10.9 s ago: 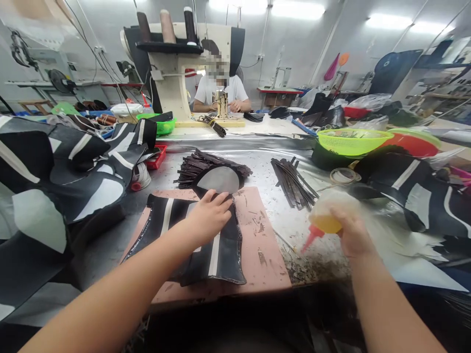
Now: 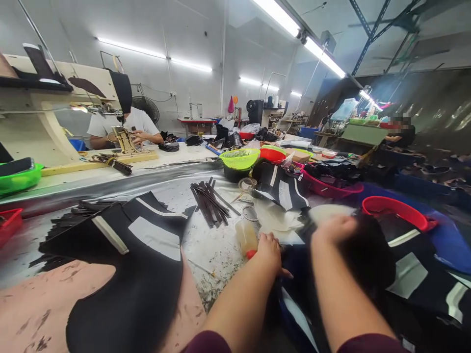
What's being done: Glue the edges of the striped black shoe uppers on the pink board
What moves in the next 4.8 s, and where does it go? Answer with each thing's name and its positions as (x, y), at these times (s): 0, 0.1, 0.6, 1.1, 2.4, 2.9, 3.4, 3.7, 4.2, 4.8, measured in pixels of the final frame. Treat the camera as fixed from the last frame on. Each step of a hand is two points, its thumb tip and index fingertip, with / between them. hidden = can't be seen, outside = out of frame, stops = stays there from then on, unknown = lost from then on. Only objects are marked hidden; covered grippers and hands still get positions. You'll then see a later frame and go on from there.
glue squeeze bottle with red nozzle: (247, 237) (247, 237) (247, 237) (247, 237) (247, 237) (251, 249) (216, 232) (192, 235) stops
striped black shoe upper: (132, 260) (132, 260) (102, 290) (67, 340) outside outside outside outside outside outside
white half-round toe reinforcement piece: (358, 195) (371, 185) (238, 266) outside outside outside outside outside stops
left hand: (289, 276)/(279, 239) (292, 277)/(278, 240) (173, 331)/(181, 302) outside outside (148, 346)/(154, 305) outside/(153, 311) outside/(153, 312) outside/(155, 311) outside/(156, 312)

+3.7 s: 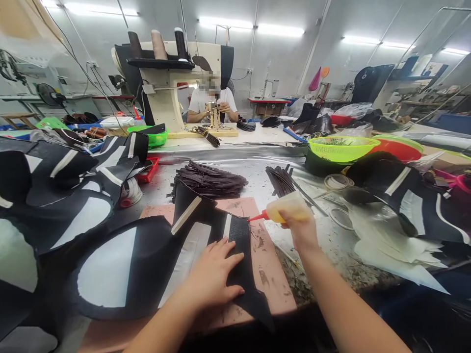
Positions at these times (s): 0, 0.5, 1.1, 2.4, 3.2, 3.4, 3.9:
glue squeeze bottle with red nozzle: (285, 208) (282, 205) (281, 207) (294, 255) (308, 258) (342, 258) (395, 258)
striped black shoe upper: (177, 263) (178, 265) (178, 265) (178, 264) (179, 255) (179, 254) (184, 252)
white half-round toe reinforcement piece: (107, 271) (107, 271) (107, 271) (107, 271) (107, 271) (121, 270) hidden
left hand: (239, 293)/(243, 256) (240, 292)/(244, 256) (240, 292)/(244, 256) (245, 294)/(244, 259) (245, 291)/(239, 253) (234, 277)/(223, 251) (152, 268)/(165, 276)
right hand: (279, 209)/(290, 205) (275, 206)/(289, 202) (276, 209)/(289, 206) (294, 253)/(296, 241) (308, 266)/(306, 241) (350, 260)/(332, 242) (390, 260)/(372, 235)

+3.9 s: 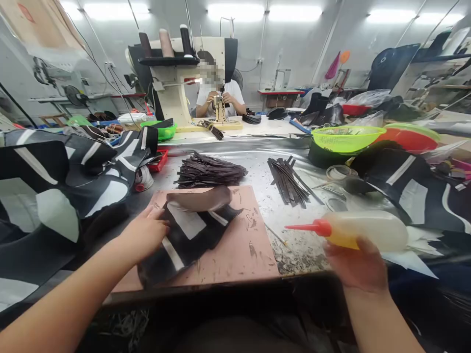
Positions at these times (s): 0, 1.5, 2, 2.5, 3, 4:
glue squeeze bottle with red nozzle: (361, 231) (244, 181) (249, 187) (255, 199) (262, 211) (269, 225)
left hand: (158, 235)/(169, 243) (223, 244)/(218, 210) stops
right hand: (353, 232)/(347, 215) (239, 184)/(248, 178) (244, 186)/(250, 183) (253, 197)/(256, 195) (262, 211)/(264, 207) (270, 230)/(271, 220)

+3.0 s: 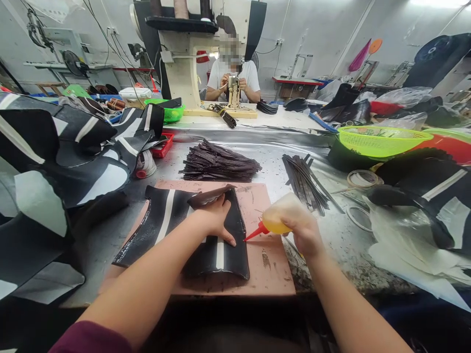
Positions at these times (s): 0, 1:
glue squeeze bottle with red nozzle: (280, 216) (288, 232)
right hand: (282, 216)/(282, 211) (291, 239)/(290, 227)

